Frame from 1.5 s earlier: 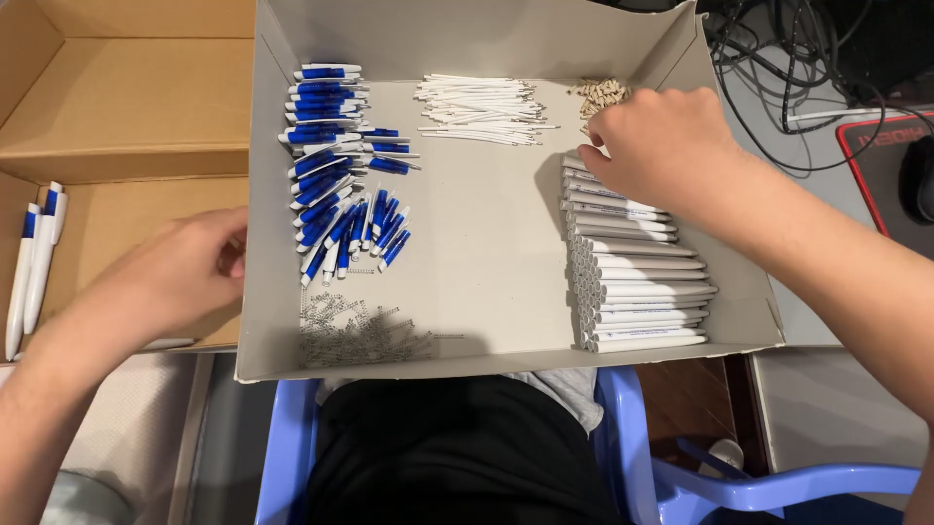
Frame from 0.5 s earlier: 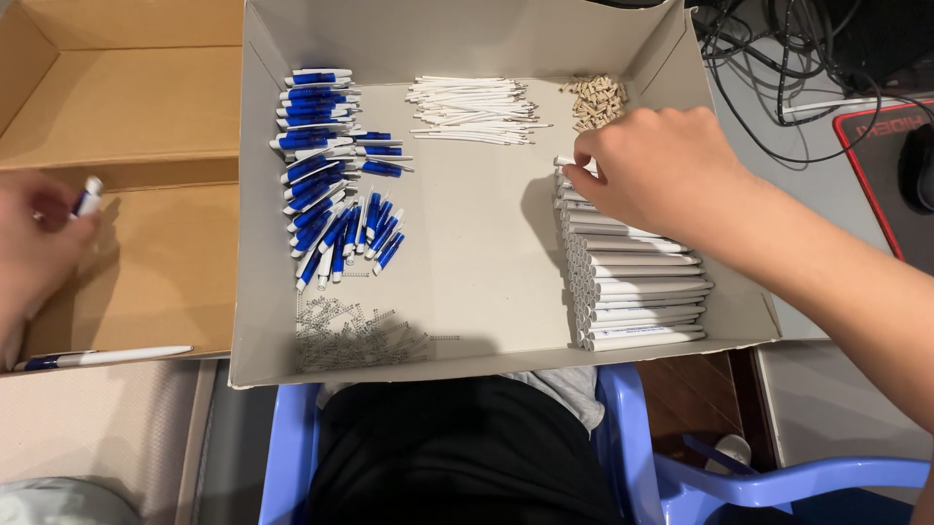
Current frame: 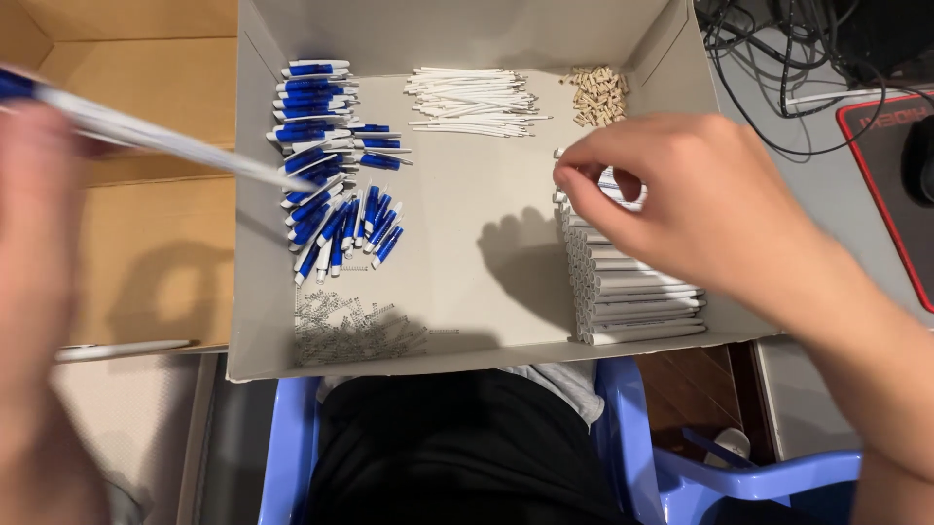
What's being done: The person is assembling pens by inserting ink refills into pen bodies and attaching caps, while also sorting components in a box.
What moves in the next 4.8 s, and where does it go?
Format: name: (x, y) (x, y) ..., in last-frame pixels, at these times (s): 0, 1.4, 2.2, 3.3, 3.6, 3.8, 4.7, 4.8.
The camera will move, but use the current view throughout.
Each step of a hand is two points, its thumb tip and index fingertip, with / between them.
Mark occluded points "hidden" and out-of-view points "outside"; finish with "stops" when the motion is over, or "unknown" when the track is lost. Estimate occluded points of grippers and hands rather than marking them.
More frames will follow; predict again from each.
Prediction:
white pen body: (153, 139) (497, 235) (488, 231) (502, 236) (493, 233) (500, 228) (492, 234) (491, 236)
left hand: (84, 123)/(32, 48) (448, 256)/(448, 233) (445, 255)/(443, 238) (455, 266)/(449, 267) (450, 260)/(450, 233) (443, 253)/(446, 235) stops
right hand: (570, 174)/(573, 182) (570, 229)/(560, 228) (565, 232)/(564, 244) (576, 236)/(577, 257) (576, 229)/(580, 256) (566, 235)/(566, 237) (557, 235)/(539, 225) (559, 235)/(548, 235)

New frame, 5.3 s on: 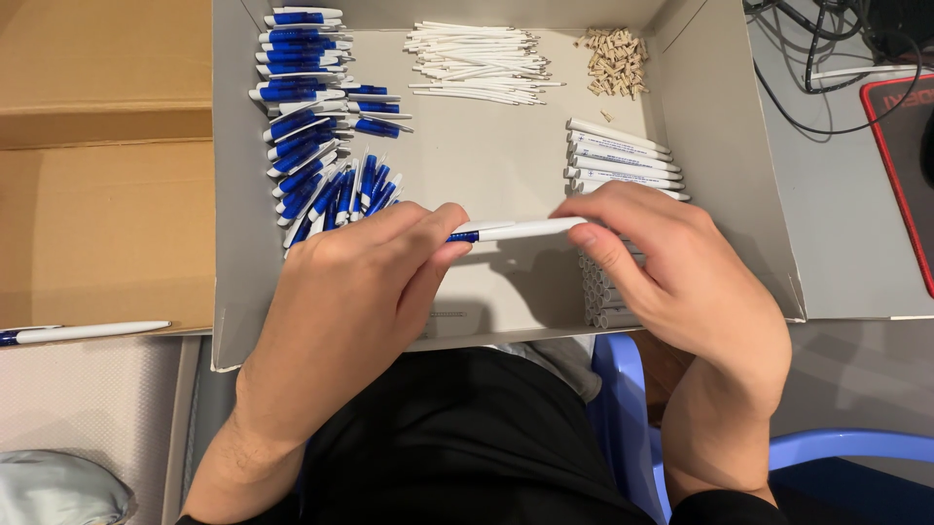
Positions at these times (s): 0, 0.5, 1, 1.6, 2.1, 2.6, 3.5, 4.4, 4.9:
white pen body: (522, 229) (524, 230) (524, 232) (523, 235) (525, 236) (526, 237) (529, 238) (556, 237) (578, 226)
right hand: (576, 229)/(561, 223) (575, 233)/(558, 220) (573, 236)/(555, 225) (575, 233)/(562, 239) (575, 234)/(561, 238) (574, 235)/(561, 240) (568, 248)/(551, 225) (570, 248)/(546, 231) (585, 243)/(577, 223)

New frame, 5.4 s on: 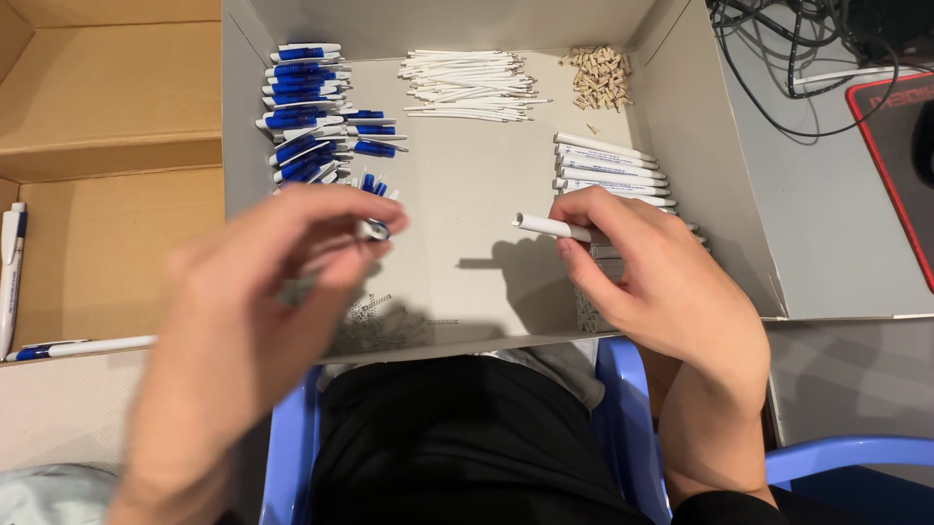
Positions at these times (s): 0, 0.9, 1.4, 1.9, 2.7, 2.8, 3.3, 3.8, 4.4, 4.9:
white pen body: (560, 229) (552, 239) (549, 242) (547, 241) (552, 244) (552, 244) (544, 252) (528, 264) (567, 258) (596, 249)
blue pen cap with white clip: (372, 230) (601, 45) hidden hidden hidden hidden hidden hidden hidden hidden
thin white ink refill: hidden hidden hidden hidden hidden hidden hidden (483, 276) (456, 275) (412, 269)
left hand: (371, 256)/(394, 216) (525, 35)/(579, 39) (572, 61)/(590, 94) (568, 69)/(590, 93) (296, 167)/(319, 160) (283, 171)/(293, 170) (263, 184)/(288, 181) (484, 288)/(471, 285) (400, 291)/(384, 307) (338, 298)/(337, 312)
right hand: (567, 243)/(563, 229) (562, 257)/(554, 238) (560, 260)/(552, 242) (559, 261)/(548, 243) (560, 261)/(549, 239) (560, 262)/(549, 238) (554, 265)/(535, 248) (551, 267)/(519, 252) (588, 268)/(560, 244) (612, 263)/(581, 238)

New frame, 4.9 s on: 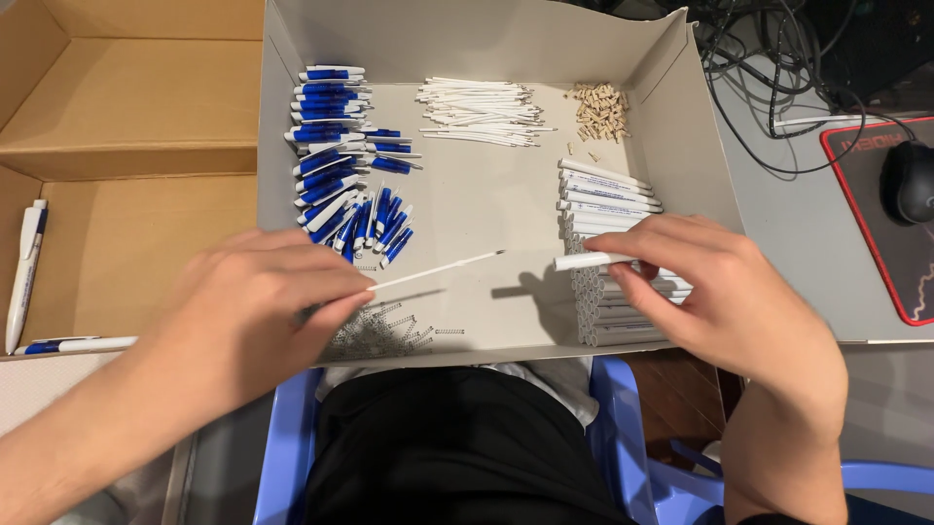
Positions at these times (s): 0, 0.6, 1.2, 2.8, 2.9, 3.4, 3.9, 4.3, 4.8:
white pen body: (603, 258) (610, 253) (609, 254) (636, 250) (629, 260) (625, 259) hidden hidden hidden
thin white ink refill: (430, 271) (426, 226) hidden hidden hidden hidden hidden hidden hidden
white pen with blue cap: (25, 276) (25, 276) (25, 276) (25, 276) (25, 276) (25, 276) (25, 272) (10, 300) (23, 292)
left hand: (360, 294)/(358, 309) (362, 228)/(310, 250) (427, 81)/(428, 76) (256, 318)/(269, 344) (281, 315)/(279, 338) (202, 180)/(200, 172) (75, 225)/(13, 217) (89, 234)/(62, 202) (59, 212)/(71, 184)
right hand: (617, 271)/(588, 248) (622, 267)/(598, 250) (619, 271)/(597, 249) (659, 271)/(645, 251) (656, 279)/(642, 255) (657, 284)/(638, 263) (656, 283)/(636, 261) (653, 282)/(636, 261) (664, 263)/(653, 255)

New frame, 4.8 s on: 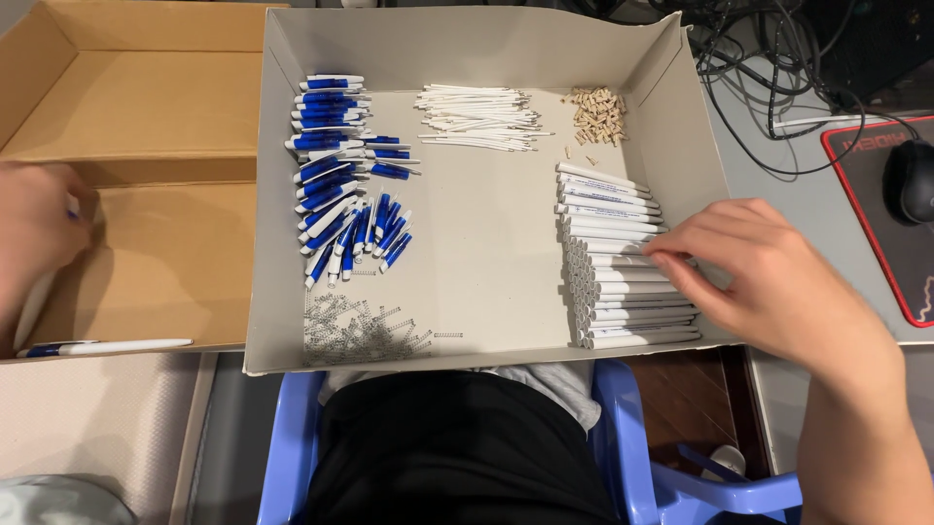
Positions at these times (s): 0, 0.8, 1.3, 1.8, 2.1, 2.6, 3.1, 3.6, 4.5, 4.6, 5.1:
white pen with blue cap: (37, 299) (495, 279) (505, 281) (511, 261) (508, 259) (508, 258) (504, 272) stops
left hand: (71, 221)/(82, 194) (469, 276)/(461, 270) (480, 293)/(462, 282) (464, 276)/(463, 261) (474, 291)/(466, 258) (466, 278)/(460, 252) (469, 284)/(463, 291) (464, 281)/(470, 276) (463, 282)/(461, 281) stops
right hand: (660, 265)/(649, 258) (546, 273)/(536, 247) (539, 283)/(529, 286) (546, 279)/(533, 253) (552, 262)/(542, 261) (552, 260)/(551, 269) (553, 269)/(548, 279) (556, 261)/(556, 285) (550, 272)/(546, 258) (553, 262)/(552, 264) (549, 269)/(542, 273)

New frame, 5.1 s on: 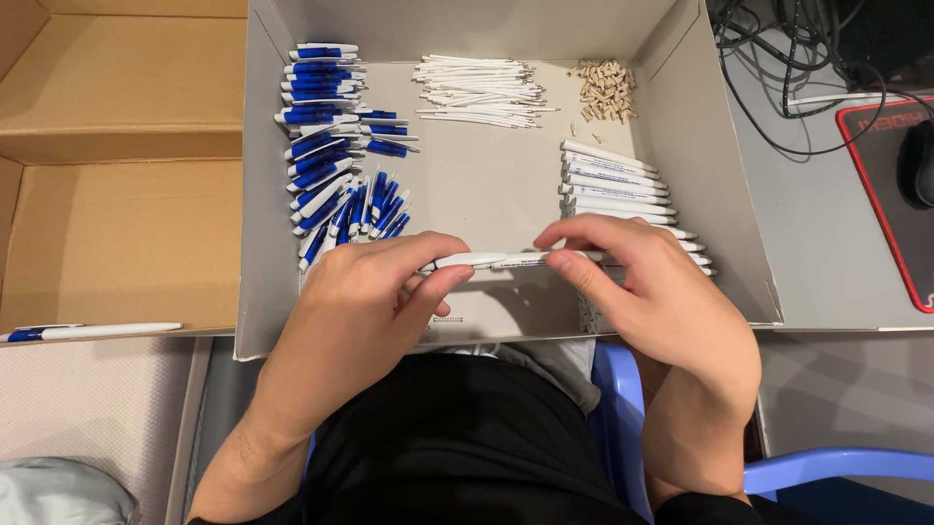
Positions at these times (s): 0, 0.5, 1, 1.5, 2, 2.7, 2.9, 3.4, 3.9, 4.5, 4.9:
left hand: (465, 268)/(462, 272) (467, 271)/(466, 278) (467, 274)/(466, 285) (471, 276)/(467, 293) (471, 284)/(474, 282) (470, 286)/(475, 283) (471, 285)/(474, 286) (470, 283)/(476, 289) (470, 281)/(474, 293) (469, 281)/(471, 293) (466, 275)/(481, 259)
right hand: (556, 254)/(547, 258) (551, 267)/(550, 268) (549, 271)/(551, 270) (547, 276)/(552, 278) (550, 276)/(550, 286) (545, 286)/(544, 284) (553, 267)/(541, 284) (547, 281)/(540, 273) (544, 284)/(541, 276) (552, 280)/(568, 274) (549, 274)/(521, 265)

